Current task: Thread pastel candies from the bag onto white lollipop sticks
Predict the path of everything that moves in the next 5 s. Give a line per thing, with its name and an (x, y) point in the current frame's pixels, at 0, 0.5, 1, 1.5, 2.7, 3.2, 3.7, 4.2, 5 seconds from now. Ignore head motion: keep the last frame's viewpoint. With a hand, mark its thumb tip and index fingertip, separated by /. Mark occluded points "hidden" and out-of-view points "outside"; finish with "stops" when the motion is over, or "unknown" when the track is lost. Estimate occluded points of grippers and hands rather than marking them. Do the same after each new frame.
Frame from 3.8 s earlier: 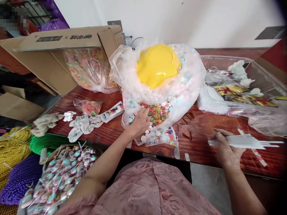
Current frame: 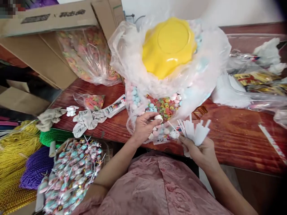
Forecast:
bundle of white lollipop sticks: (194, 133) (183, 129) (177, 128) (173, 130) (185, 127) (176, 129) (173, 128) (176, 131) (181, 134)
white lollipop stick: (174, 128) (168, 127) (165, 128) (165, 130) hidden (166, 127) hidden hidden hidden
pink and white marshmallow: (158, 118) (157, 120) (153, 117) (156, 123) (172, 124) (165, 122) (159, 121) (161, 124) (167, 126)
left hand: (162, 120)/(159, 115) (159, 121)/(158, 117) (157, 120)/(156, 118) (161, 126)/(158, 118) (166, 125)/(168, 119) (156, 115)/(155, 118) (159, 124)/(162, 122) (163, 126)/(164, 123) (169, 131)/(167, 122)
right hand: (181, 137)/(183, 145) (174, 135)/(170, 132) (171, 134)/(167, 131) (170, 135)/(167, 136) (174, 131)/(172, 133) (171, 134)/(172, 142) (171, 134)/(172, 140) (170, 135)/(172, 145) (171, 135)/(168, 137)

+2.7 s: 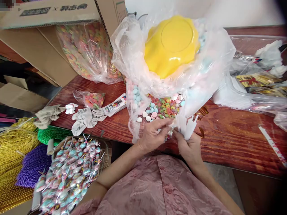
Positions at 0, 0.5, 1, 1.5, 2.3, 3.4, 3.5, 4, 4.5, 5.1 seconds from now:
bundle of white lollipop sticks: (186, 127) (177, 129) (174, 128) (178, 131) (182, 134) (195, 132) (202, 131) (196, 130) (182, 127) (181, 129)
white lollipop stick: hidden (167, 127) hidden hidden hidden hidden (185, 124) (179, 123) (170, 121) (172, 126)
pink and white marshmallow: (173, 124) (167, 122) (161, 120) (163, 123) (168, 125) (178, 124) (184, 123) (179, 123) (170, 121) (169, 124)
green gummy ring: hidden hidden hidden hidden hidden hidden hidden hidden (161, 110) (164, 117)
left hand: (168, 124)/(170, 118) (156, 115)/(156, 117) (161, 124)/(163, 121) (164, 125)/(165, 123) (170, 131)/(168, 121) (171, 121)/(174, 111) (165, 114)/(168, 106) (159, 114)/(161, 115) (165, 111)/(163, 109) (169, 121)/(166, 115)
right hand: (175, 131)/(173, 133) (172, 134)/(173, 142) (172, 134)/(173, 140) (171, 135)/(173, 145) (172, 135)/(169, 137) (181, 133)/(180, 139) (186, 132)/(185, 134) (183, 132)/(180, 134) (176, 130)/(171, 129) (176, 133)/(172, 134)

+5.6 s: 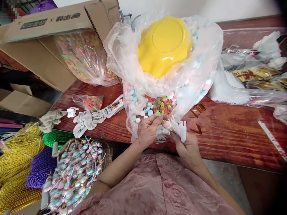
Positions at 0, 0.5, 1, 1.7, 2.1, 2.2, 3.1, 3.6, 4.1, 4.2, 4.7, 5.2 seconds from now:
bundle of white lollipop sticks: (180, 130) (191, 130) (183, 133) (181, 129) (196, 121) (194, 126) (173, 132) (177, 130) (207, 130) (220, 131) (200, 138) (175, 126)
white lollipop stick: (171, 125) (174, 125) (168, 128) (174, 122) (178, 118) (179, 122) (164, 130) (166, 129) (188, 126) (197, 125) (184, 130) (168, 124)
pink and white marshmallow: (167, 124) (174, 124) (167, 129) (166, 124) (179, 119) (180, 123) (164, 129) (165, 127) (188, 124) (197, 123) (183, 128) (167, 122)
green gummy ring: (158, 114) hidden hidden (159, 118) (175, 115) (177, 120) (161, 126) (161, 124) (188, 120) (198, 119) hidden hidden
pink and white marshmallow: hidden hidden hidden hidden (156, 125) (157, 126) (150, 117) (155, 118) (186, 115) (199, 114) (179, 122) (161, 116)
left hand: (163, 116)/(167, 118) (144, 110)/(146, 109) (157, 119)/(157, 121) (165, 118)/(160, 105) (160, 126)/(159, 123) (159, 127)/(159, 127) (154, 120)/(153, 114) (158, 123)/(159, 116) (159, 113)/(162, 108) (161, 109)/(164, 107) (162, 107)/(164, 107) (156, 112)/(152, 110)
right hand: (172, 133)/(172, 141) (177, 132)/(175, 136) (173, 136)/(174, 144) (168, 131)/(168, 137) (178, 125)/(179, 130) (180, 129)/(180, 133) (171, 135)/(167, 138) (167, 132)/(165, 137) (184, 127)/(186, 130) (190, 126)/(193, 131) (182, 131)/(180, 133) (172, 128)/(167, 130)

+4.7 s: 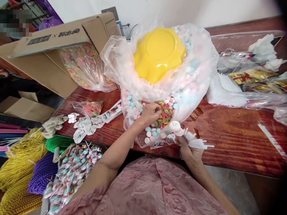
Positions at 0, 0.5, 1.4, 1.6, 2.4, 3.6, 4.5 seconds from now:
bundle of white lollipop sticks: (196, 142) (170, 130) (168, 131) (172, 131) (201, 132) (174, 141) (166, 139)
white lollipop stick: (179, 134) (163, 128) (160, 129) (160, 132) (187, 134) (165, 141) (161, 138)
pink and white marshmallow: (179, 132) (161, 127) (158, 127) (159, 130) (185, 132) (164, 140) (160, 137)
green gummy ring: hidden hidden (156, 124) (156, 126) (183, 129) hidden hidden
pink and white marshmallow: (175, 126) (156, 120) (153, 121) (154, 122) (181, 126) (157, 134) (156, 132)
yellow-green gummy ring: hidden (147, 116) (148, 117) (149, 119) (179, 123) (154, 132) (153, 131)
white marshmallow: hidden hidden hidden hidden (146, 140) (139, 125) (145, 127)
left hand: (158, 111)/(160, 111) (149, 118)/(146, 115) (148, 114)/(153, 114) (149, 115)/(154, 116) (147, 135)/(146, 137) (143, 129)/(143, 123) (148, 129)/(146, 123)
right hand: (178, 136)/(176, 138) (166, 132)/(163, 134) (161, 134)/(163, 143) (162, 136)/(163, 143) (182, 136)/(182, 137) (169, 144)/(168, 151) (167, 143)/(163, 145)

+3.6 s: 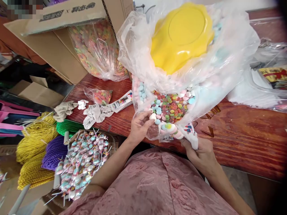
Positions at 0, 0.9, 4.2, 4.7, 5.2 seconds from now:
bundle of white lollipop sticks: (190, 137) (180, 134) hidden hidden (261, 161)
white lollipop stick: (179, 136) (174, 132) hidden hidden (259, 151)
pink and white marshmallow: (178, 134) (173, 132) hidden hidden (256, 145)
pink and white marshmallow: (170, 128) (168, 126) hidden (250, 136) (250, 136)
yellow-green gummy ring: (168, 126) (166, 125) hidden (247, 132) (247, 132)
white marshmallow: (152, 117) (159, 119) hidden (244, 128) (244, 128)
left hand: (156, 122)/(156, 115) (162, 122)/(161, 115) (157, 124)/(157, 124) (155, 116)/(156, 116) (149, 114)/(153, 115)
right hand: (183, 139)/(182, 146) (180, 138)/(175, 140) unknown

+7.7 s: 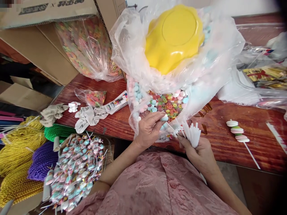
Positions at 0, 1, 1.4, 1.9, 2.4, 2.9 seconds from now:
bundle of white lollipop sticks: (192, 134) (220, 127) (209, 128) (190, 125) (208, 129) (190, 134)
blue and white marshmallow: (164, 118) (193, 115) (188, 118) (175, 118) (183, 118) (172, 127)
white lollipop stick: (174, 130) (195, 124) (191, 125) (180, 125) (186, 126) (179, 133)
red gummy ring: hidden hidden hidden (170, 110) (180, 113) (168, 123)
left hand: (165, 122)/(168, 116) (172, 109)/(172, 107) (169, 112)/(170, 112) (171, 111)/(171, 110) (165, 120)/(168, 118) (167, 120)/(166, 119)
right hand: (179, 138)/(179, 145) (192, 126)/(191, 128) (191, 129)/(188, 129) (181, 129)/(181, 136) (185, 129)/(184, 132) (179, 137)/(182, 145)

